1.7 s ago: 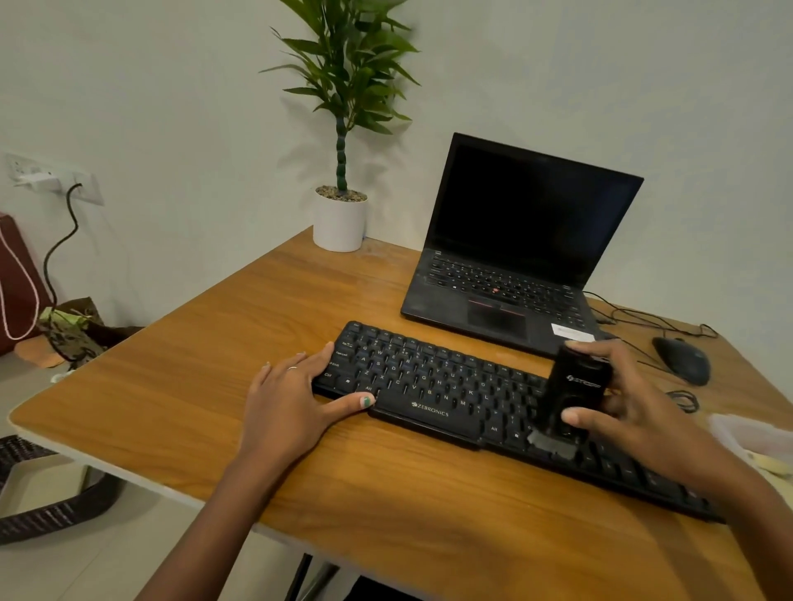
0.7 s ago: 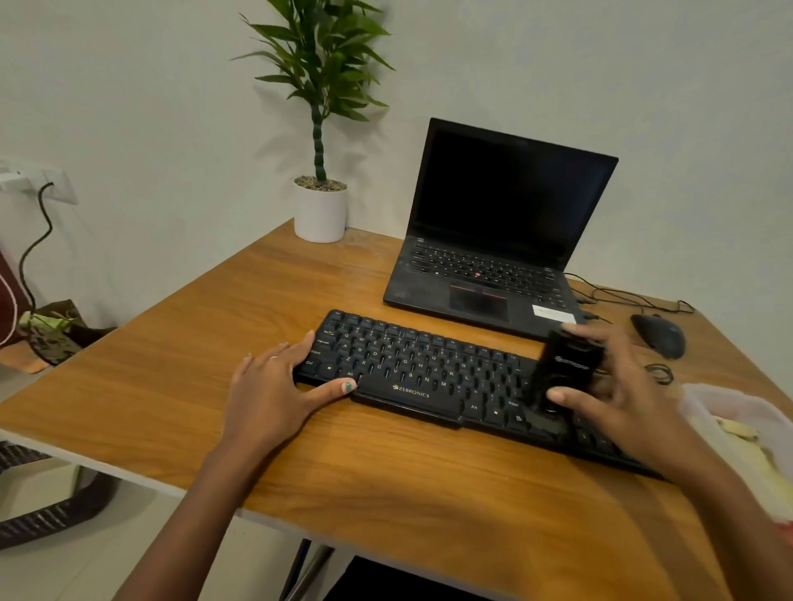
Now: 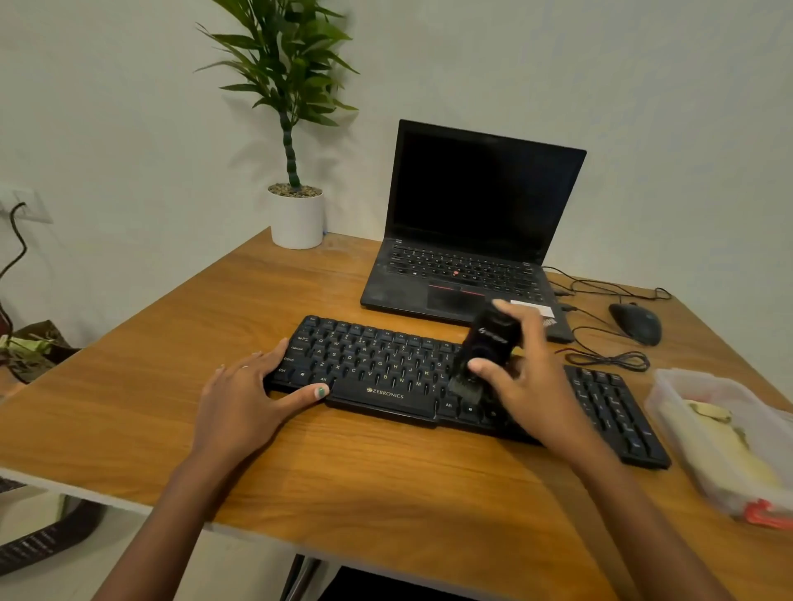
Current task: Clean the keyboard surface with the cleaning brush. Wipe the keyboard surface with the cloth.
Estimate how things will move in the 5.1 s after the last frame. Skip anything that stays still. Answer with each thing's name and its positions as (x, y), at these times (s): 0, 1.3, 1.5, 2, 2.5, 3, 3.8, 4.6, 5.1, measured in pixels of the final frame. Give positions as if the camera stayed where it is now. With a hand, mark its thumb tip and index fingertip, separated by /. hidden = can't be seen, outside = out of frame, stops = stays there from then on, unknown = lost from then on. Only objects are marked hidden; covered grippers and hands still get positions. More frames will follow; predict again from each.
black cleaning brush: (484, 351) (570, 383) (623, 370) (605, 350) (635, 384) (666, 423) (639, 500) (636, 510) (636, 510)
pale yellow cloth: (730, 449) (730, 449) (730, 449) (730, 449) (730, 449) (730, 449) (730, 449) (730, 449) (695, 419)
left hand: (325, 388)/(283, 334) (496, 440)/(497, 337) (497, 439)/(496, 335) (488, 439)/(490, 336) (482, 437)/(481, 333) (485, 436)/(481, 332) (569, 454)/(575, 356) (598, 428)/(602, 365) (596, 446)/(597, 378)
right hand: (478, 361)/(498, 300) (563, 392)/(585, 332) (604, 377)/(637, 323) (598, 352)/(621, 305) (624, 389)/(652, 335) (649, 426)/(676, 369) (648, 471)/(704, 489) (744, 437)/(757, 442) (708, 420)/(690, 407)

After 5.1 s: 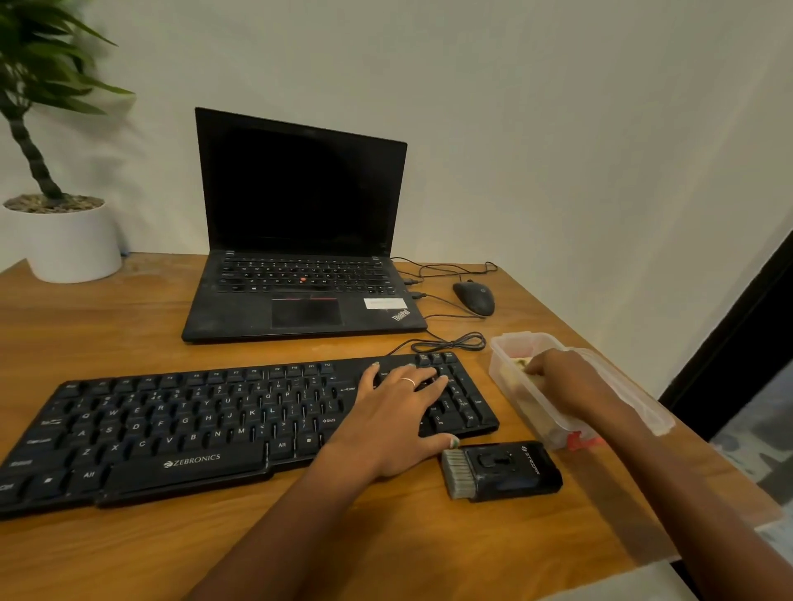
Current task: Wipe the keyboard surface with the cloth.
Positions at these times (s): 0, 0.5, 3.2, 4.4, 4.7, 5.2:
pale yellow cloth: (528, 374) (555, 360) (421, 351) (444, 365) stops
left hand: (458, 431)/(449, 364) (454, 436)/(452, 364) (412, 437)/(380, 339) stops
right hand: (536, 373)/(523, 365) (555, 332)/(552, 324) (431, 366)/(419, 346) (452, 386)/(433, 364) (442, 381)/(423, 349) (450, 380)/(426, 346)

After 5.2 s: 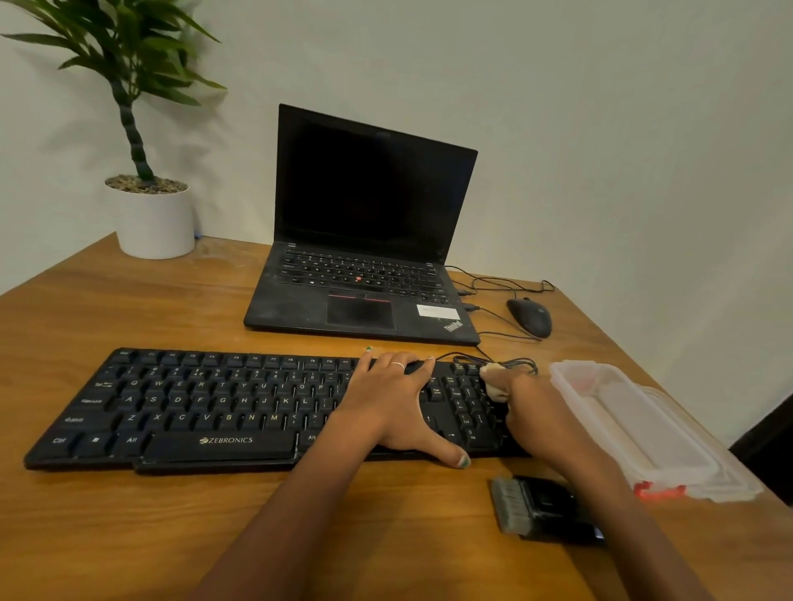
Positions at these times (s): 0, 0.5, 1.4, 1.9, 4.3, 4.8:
pale yellow cloth: (494, 382) (500, 392) (523, 424) (526, 429) (490, 401) (500, 388)
right hand: (505, 402)/(481, 362) (513, 415)/(481, 373) (534, 424)/(501, 382) (519, 437)/(510, 391) (497, 412)/(457, 385) (497, 397)/(486, 364)

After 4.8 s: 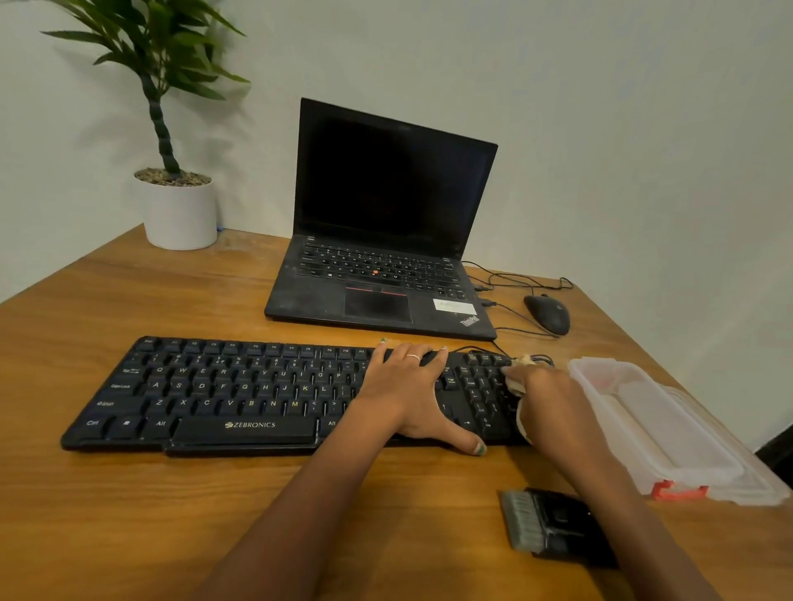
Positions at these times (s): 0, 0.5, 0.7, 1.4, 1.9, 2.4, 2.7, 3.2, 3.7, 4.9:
pale yellow cloth: (517, 383) (481, 378) (467, 372) (492, 350) (471, 351) (458, 361) (448, 366) (480, 369) (465, 366) (418, 365)
left hand: (479, 443)/(450, 342) (478, 441)/(450, 341) (479, 443)/(450, 342) (481, 442)/(446, 339) (481, 444)/(441, 338) (482, 442)/(434, 336) (464, 449)/(433, 337) (461, 450)/(429, 334) (427, 447)/(400, 339) (428, 447)/(401, 339)
right hand: (513, 392)/(503, 359) (481, 388)/(461, 354) (471, 393)/(446, 359) (491, 357)/(470, 335) (474, 365)/(451, 346) (451, 388)/(433, 351) (446, 389)/(428, 361) (491, 376)/(470, 335) (471, 376)/(450, 343) (417, 388)/(393, 358)

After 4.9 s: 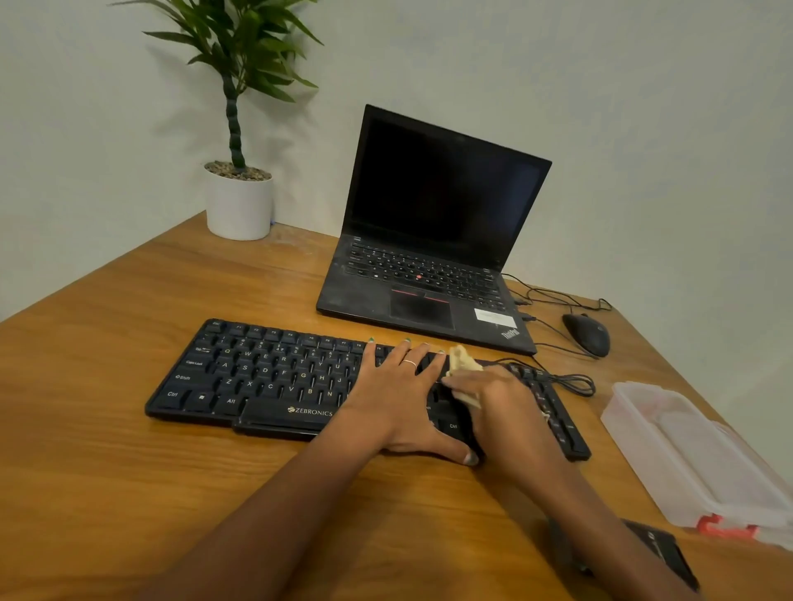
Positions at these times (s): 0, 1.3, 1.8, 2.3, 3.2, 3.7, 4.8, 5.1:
pale yellow cloth: (465, 372) hidden (489, 407) (513, 417) (486, 419) (493, 442) (449, 401) (440, 390)
left hand: (471, 452)/(447, 344) (473, 452)/(446, 344) (473, 449)/(446, 344) (473, 450)/(446, 345) (468, 445)/(447, 342) (468, 448)/(444, 343) (428, 446)/(399, 341) (426, 441)/(400, 341)

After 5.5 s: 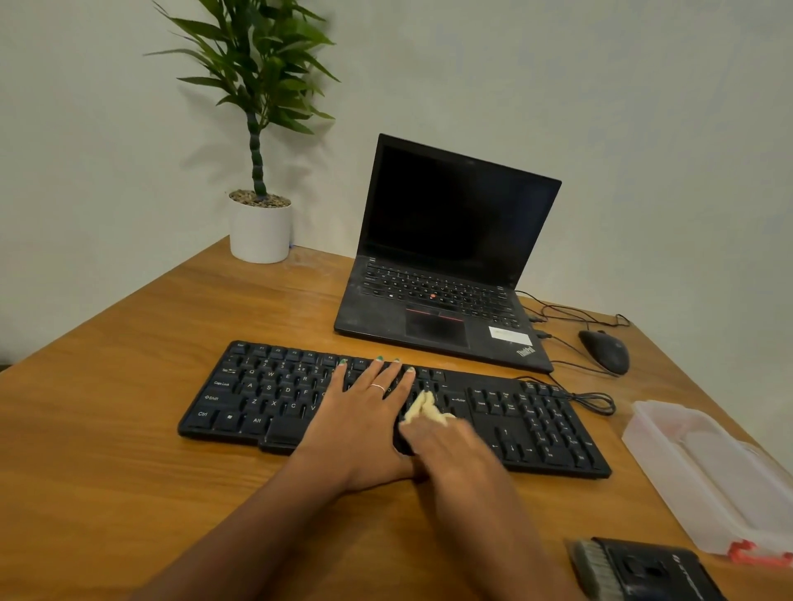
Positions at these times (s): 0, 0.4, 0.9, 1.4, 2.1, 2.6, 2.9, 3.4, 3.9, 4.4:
pale yellow cloth: (425, 410) (468, 391) (429, 396) (456, 389) (420, 384) (448, 392) (439, 385) (401, 366) (407, 363) (435, 379)
left hand: (441, 460)/(415, 362) (442, 461)/(414, 361) (442, 457)/(414, 362) (443, 460)/(414, 360) (441, 457)/(408, 356) (438, 460)/(404, 356) (433, 462)/(402, 356) (435, 462)/(397, 351) (433, 457)/(393, 344) (431, 458)/(390, 349)
right hand: (406, 489)/(393, 433) (447, 419)/(440, 373) (421, 445)/(398, 412) (450, 392)/(438, 370) (416, 402)/(403, 403) (448, 398)/(438, 382) (435, 405)/(425, 384) (388, 392)/(383, 387) (411, 368)/(397, 365) (444, 391)/(427, 355)

